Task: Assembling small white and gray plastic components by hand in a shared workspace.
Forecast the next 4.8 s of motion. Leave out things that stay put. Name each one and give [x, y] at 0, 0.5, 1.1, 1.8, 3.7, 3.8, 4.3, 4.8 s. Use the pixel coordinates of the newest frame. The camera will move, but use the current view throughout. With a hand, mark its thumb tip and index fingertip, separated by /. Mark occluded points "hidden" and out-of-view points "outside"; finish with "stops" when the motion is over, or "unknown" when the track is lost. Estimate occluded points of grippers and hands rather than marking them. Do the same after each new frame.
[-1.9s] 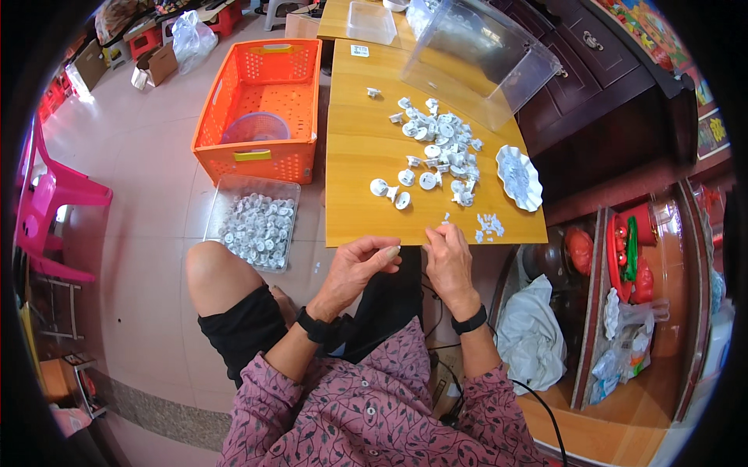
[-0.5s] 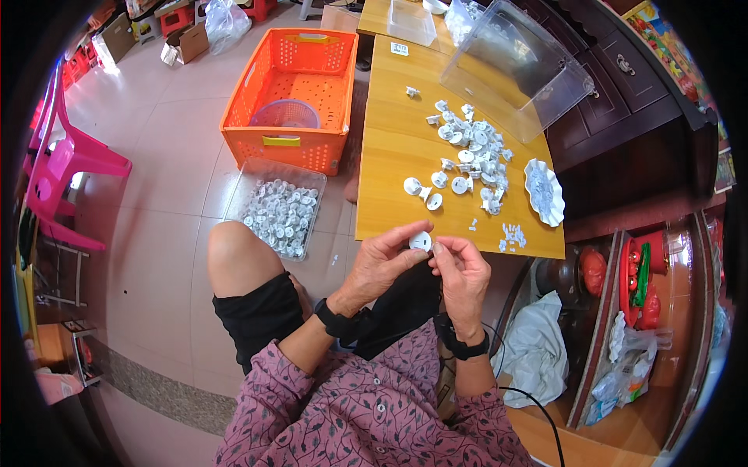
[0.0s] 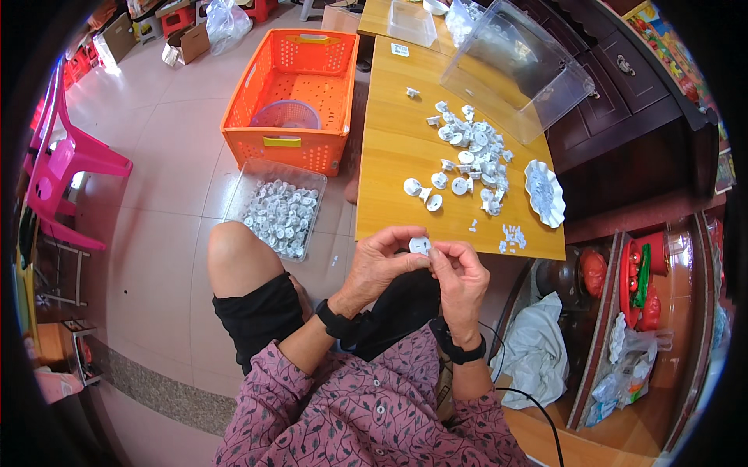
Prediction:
white round plastic component: [420, 245] [429, 249] [425, 248] [426, 249] [418, 250] [416, 251] [402, 239] [315, 203]
left hand: [423, 261]/[422, 230] [423, 257]/[431, 231] [417, 255]/[426, 235] [417, 255]/[427, 235] [411, 253]/[421, 235] [412, 258]/[421, 239] [399, 244]/[406, 227] [323, 205]/[320, 193]
right hand: [435, 251]/[435, 246] [442, 255]/[445, 251] [434, 253]/[439, 249] [434, 255]/[438, 251] [430, 252]/[434, 250] [425, 253]/[429, 252] [435, 234]/[439, 234] [432, 211]/[440, 194]

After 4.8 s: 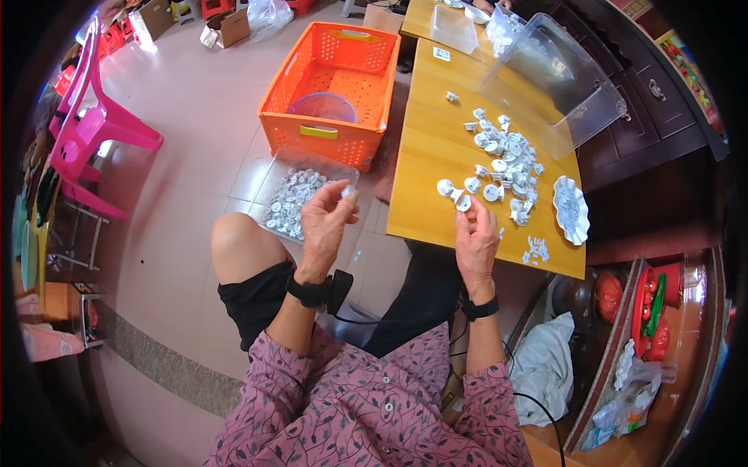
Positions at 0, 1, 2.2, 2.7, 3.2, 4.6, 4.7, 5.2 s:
white round plastic component: [463, 203] [440, 240] [442, 244] [444, 252] [443, 247] [448, 248] stops
tiny gray plastic pin: [500, 236] [500, 236] [500, 236] [495, 257] [470, 252] [462, 248] [463, 249] hidden
left hand: [357, 195]/[355, 184] [432, 246]/[437, 227] [439, 245]/[445, 235] [438, 252]/[452, 239] [431, 246]/[446, 227] [436, 253]/[449, 231] stops
right hand: [463, 215]/[472, 199] [446, 246]/[446, 235] [500, 259]/[501, 240] [494, 260]/[496, 254] [467, 257]/[470, 253] [458, 257]/[459, 246] [460, 257]/[465, 243] [460, 255]/[473, 239]

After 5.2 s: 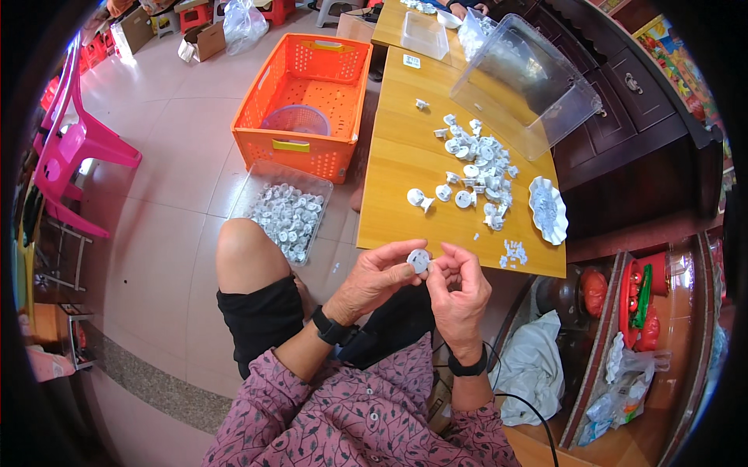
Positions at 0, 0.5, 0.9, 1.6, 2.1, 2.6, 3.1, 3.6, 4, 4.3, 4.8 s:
white round plastic component: [418, 262] [420, 262] [419, 266] [419, 269] [417, 266] [411, 258] [411, 261] [406, 257] [401, 254] [344, 224] hidden
left hand: [407, 267]/[420, 242] [409, 270]/[421, 244] [411, 273]/[422, 246] [417, 283]/[427, 255] [416, 277]/[425, 250] [409, 269]/[418, 243] [409, 272]/[418, 245] [401, 266]/[411, 240] [398, 266]/[406, 241] [341, 230]/[344, 208] [273, 199]/[259, 191]
right hand: [432, 264]/[445, 248] [432, 269]/[440, 252] [431, 271]/[437, 252] [431, 277]/[435, 255] [427, 273]/[435, 256] [426, 271]/[434, 262] [420, 269]/[426, 268] [415, 263]/[418, 264] [407, 261]/[411, 262] [399, 266]/[403, 266] [484, 252]/[483, 240]

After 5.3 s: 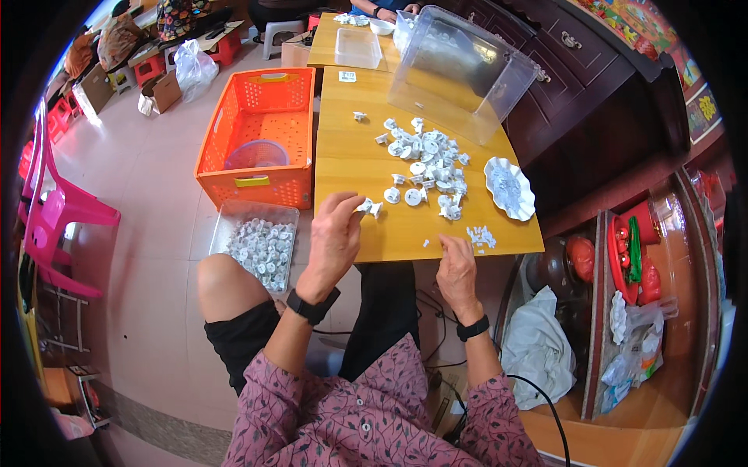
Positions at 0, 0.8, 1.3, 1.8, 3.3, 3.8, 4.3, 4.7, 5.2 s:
white round plastic component: [363, 205] [364, 213] [364, 218] [362, 219] [379, 237] [378, 249] [380, 252] stops
tiny gray plastic pin: [425, 243] hidden hidden hidden [401, 256] [389, 253] [389, 256] hidden hidden
left hand: [355, 214]/[359, 200] [360, 227]/[362, 216] [367, 224]/[366, 209] [398, 264]/[392, 269] [375, 244]/[377, 232] [365, 256]/[378, 237] [368, 261]/[376, 241] [370, 264]/[377, 242] [375, 268]/[378, 249]
right hand: [448, 254]/[442, 238] [432, 261]/[433, 253] [422, 257]/[421, 256] [398, 269]/[402, 269] [407, 262]/[408, 260] [397, 260]/[402, 257] [392, 263]/[399, 262] unknown

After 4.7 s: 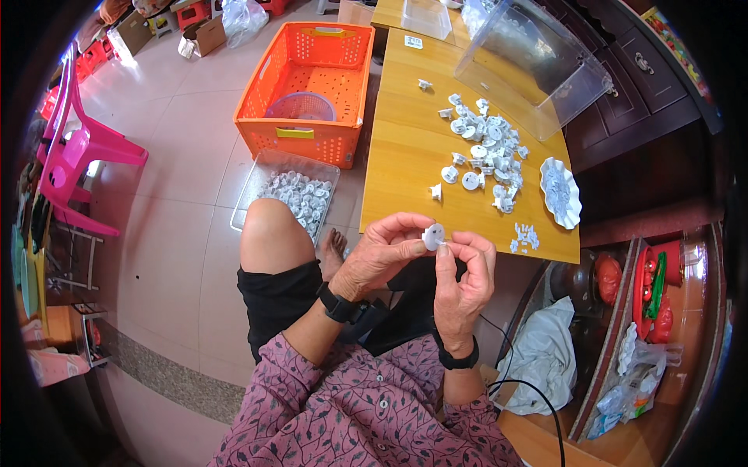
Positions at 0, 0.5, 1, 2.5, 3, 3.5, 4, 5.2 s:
white round plastic component: [434, 237] [433, 240] [430, 244] [426, 241] [394, 221] hidden hidden hidden
bunch of white round plastic components: hidden hidden hidden hidden hidden [470, 173] [448, 176] [446, 188]
left hand: [420, 245]/[430, 223] [424, 251]/[431, 231] [424, 253]/[433, 234] [419, 249]/[427, 231] [386, 227]/[390, 210] [282, 187]/[271, 183] [383, 216]/[373, 189] [438, 221]/[436, 168]

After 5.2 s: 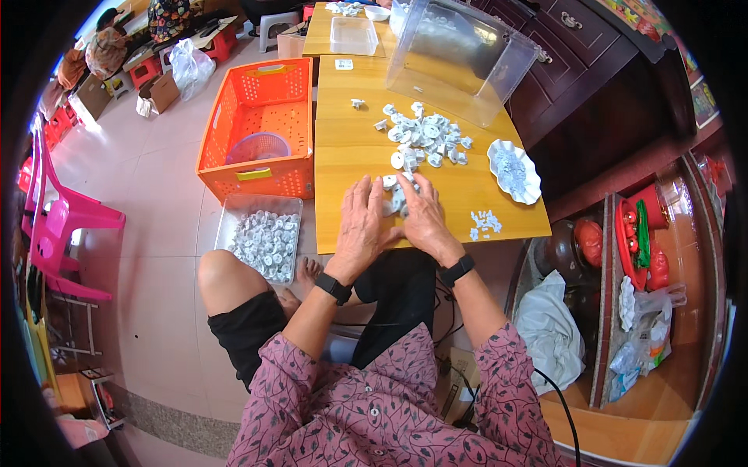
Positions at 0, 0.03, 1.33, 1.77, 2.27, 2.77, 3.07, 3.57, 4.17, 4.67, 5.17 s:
white round plastic component: [365, 212] [365, 212] [365, 212] [365, 212] [365, 212] [365, 212] [365, 212] [365, 212] [365, 212] [356, 229] [358, 241]
tiny gray plastic pin: hidden hidden hidden hidden [478, 243] [451, 249] [433, 254] [397, 262] stops
left hand: [395, 228]/[379, 179] [393, 227]/[379, 179] [385, 226]/[354, 183] [353, 242]/[331, 215] [358, 243]/[352, 227] [404, 264]/[399, 260] [398, 264]/[395, 266] [388, 259]/[392, 263] [393, 258]/[394, 266] [367, 230]/[360, 224] [374, 241]/[366, 237]
right hand: [407, 215]/[402, 175] [405, 215]/[400, 176] [482, 244]/[485, 227] [484, 248]/[488, 235] [477, 245]/[479, 242] [411, 264]/[417, 259] [404, 269]/[405, 264] [403, 264]/[402, 259] [403, 263]/[404, 266] [408, 264]/[405, 270] [405, 263]/[404, 263]

